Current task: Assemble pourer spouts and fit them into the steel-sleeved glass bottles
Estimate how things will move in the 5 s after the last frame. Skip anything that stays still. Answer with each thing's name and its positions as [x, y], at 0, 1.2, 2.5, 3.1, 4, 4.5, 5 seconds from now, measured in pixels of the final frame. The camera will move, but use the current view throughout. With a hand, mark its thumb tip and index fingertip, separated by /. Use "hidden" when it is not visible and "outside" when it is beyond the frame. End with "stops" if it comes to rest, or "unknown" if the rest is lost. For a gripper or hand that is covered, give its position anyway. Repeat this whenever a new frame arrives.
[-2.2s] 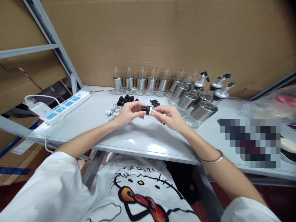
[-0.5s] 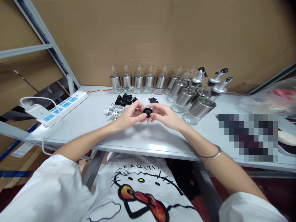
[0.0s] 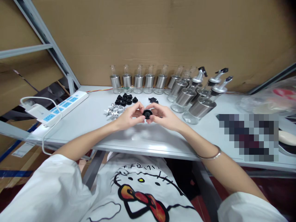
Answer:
silver pourer spout with black stopper: [147, 113] [147, 118] [146, 119] [146, 117] [146, 119] [146, 114] [145, 108]
left hand: [149, 119]/[142, 114] [145, 123]/[141, 117] [145, 124]/[139, 118] [146, 122]/[144, 113] [144, 126]/[143, 116] [147, 122]/[142, 109] [147, 116]/[144, 108]
right hand: [149, 119]/[146, 112] [150, 123]/[146, 117] [150, 124]/[147, 120] [149, 122]/[148, 117] [149, 125]/[148, 119] [150, 122]/[150, 113] [159, 103]/[160, 100]

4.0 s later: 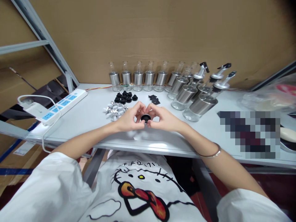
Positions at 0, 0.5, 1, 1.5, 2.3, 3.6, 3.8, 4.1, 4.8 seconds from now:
silver pourer spout with black stopper: [146, 117] [146, 112] [145, 105] [147, 113] [152, 120] [148, 109] [148, 109] [148, 108] [146, 107]
black flip lever: hidden hidden hidden hidden [158, 107] [150, 101] [150, 101] [150, 99] [147, 98]
left hand: [144, 123]/[143, 113] [146, 119]/[142, 107] [147, 114]/[144, 106] [147, 120]/[152, 115] [150, 127]/[156, 121] [147, 117]/[152, 110] [147, 116]/[151, 110] [148, 116]/[150, 110] [147, 115]/[147, 107]
right hand: [148, 123]/[148, 117] [150, 120]/[150, 111] [159, 100]/[160, 98] [162, 104]/[156, 103] [162, 106]/[158, 104] [151, 106]/[153, 103] [151, 106]/[152, 103] [151, 106]/[153, 103] [147, 115]/[145, 99]

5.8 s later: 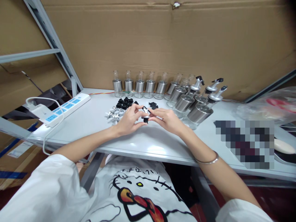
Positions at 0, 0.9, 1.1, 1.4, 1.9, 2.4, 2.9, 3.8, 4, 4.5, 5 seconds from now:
silver pourer spout with black stopper: [146, 115] [146, 114] [146, 114] [146, 114] [145, 114] [148, 115] [150, 118] [157, 105] [173, 101] [176, 102] [183, 104]
black flip lever: [145, 109] [145, 106] [146, 106] [145, 106] [145, 106] [148, 108] [151, 111] [159, 100] [182, 96] [185, 97] [194, 105]
steel-sleeved glass bottle: [176, 94] [176, 94] [176, 94] [176, 94] [176, 94] [176, 94] [176, 94] [176, 94] [176, 94] [177, 94] [168, 80]
left hand: [147, 124]/[147, 116] [147, 122]/[148, 115] [146, 122]/[149, 114] [145, 121]/[148, 114] [146, 122]/[149, 115] [146, 123]/[150, 116] [149, 127]/[149, 115] [146, 108]/[154, 105] [160, 92]/[164, 87] [185, 86]/[184, 80] [180, 64]/[178, 59]
right hand: [149, 119]/[145, 114] [149, 117]/[149, 117] [149, 117]/[150, 118] [149, 118]/[150, 114] [149, 118]/[148, 118] [150, 121]/[153, 118] [146, 124]/[148, 120] [152, 110]/[156, 107] [166, 103]/[171, 100] [167, 104]/[174, 101] [169, 109]/[183, 98]

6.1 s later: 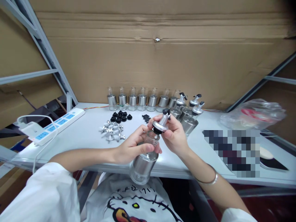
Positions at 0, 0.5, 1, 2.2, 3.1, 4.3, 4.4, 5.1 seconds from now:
silver pourer spout with black stopper: [160, 124] [155, 127] [150, 125] [145, 117] [146, 122] [171, 93] stops
black flip lever: [166, 112] [160, 115] [152, 114] [145, 108] [147, 112] [172, 88] [173, 89] [174, 90]
steel-sleeved glass bottle: [146, 159] [145, 158] [144, 157] [141, 150] [138, 154] [165, 108] stops
left hand: [153, 147]/[152, 138] [153, 145]/[155, 128] [152, 141]/[144, 127] [149, 126]/[143, 117] [150, 127]/[143, 122] [173, 98]/[172, 92] [174, 99]/[173, 92] [147, 125]/[152, 124]
right hand: [165, 134]/[155, 121] [158, 137]/[149, 127] [152, 131]/[144, 124] [146, 130]/[147, 117] [148, 131]/[149, 124] [145, 129]/[142, 124] [145, 129]/[142, 125] [138, 144]/[138, 145]

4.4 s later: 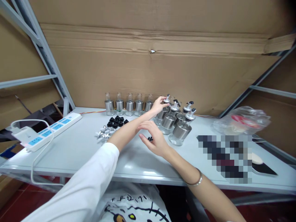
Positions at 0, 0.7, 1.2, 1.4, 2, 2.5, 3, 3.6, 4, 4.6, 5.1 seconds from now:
bare silver spout body: hidden hidden hidden hidden [115, 132] [129, 134] [134, 139] [138, 141] [137, 142] [137, 145] [137, 145]
left hand: [169, 105]/[168, 99] [143, 131]/[148, 129] [144, 161]/[152, 149] [132, 141]/[137, 140] [112, 129]/[117, 130] [126, 137]/[130, 138] [132, 142]/[133, 143] [139, 152]/[143, 143] [140, 154]/[142, 145] [139, 156]/[143, 148] [139, 157]/[142, 149]
right hand: [141, 134]/[137, 131] [134, 149]/[134, 151] [131, 153]/[129, 153] [131, 154]/[133, 153] [131, 154]/[136, 153] [133, 145]/[137, 144] [136, 137]/[137, 140] [138, 133]/[140, 138] [140, 132]/[141, 136] [149, 140]/[148, 140] [147, 136]/[144, 137]

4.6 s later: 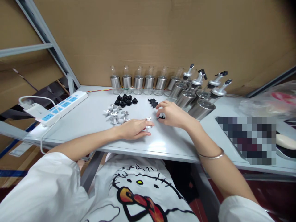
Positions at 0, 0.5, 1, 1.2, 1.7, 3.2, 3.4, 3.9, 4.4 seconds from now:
small black nozzle insert: [160, 117] [156, 114] [154, 107] [155, 108] [150, 115] [150, 116] [150, 116] [150, 118] [151, 115]
right hand: [160, 119]/[158, 119] [157, 115]/[154, 115] [154, 107]/[149, 108] [152, 110]/[148, 109] [149, 118]/[142, 115] [150, 118]/[149, 117] [149, 118]/[151, 119] [148, 116]/[154, 121] [151, 111]/[154, 120]

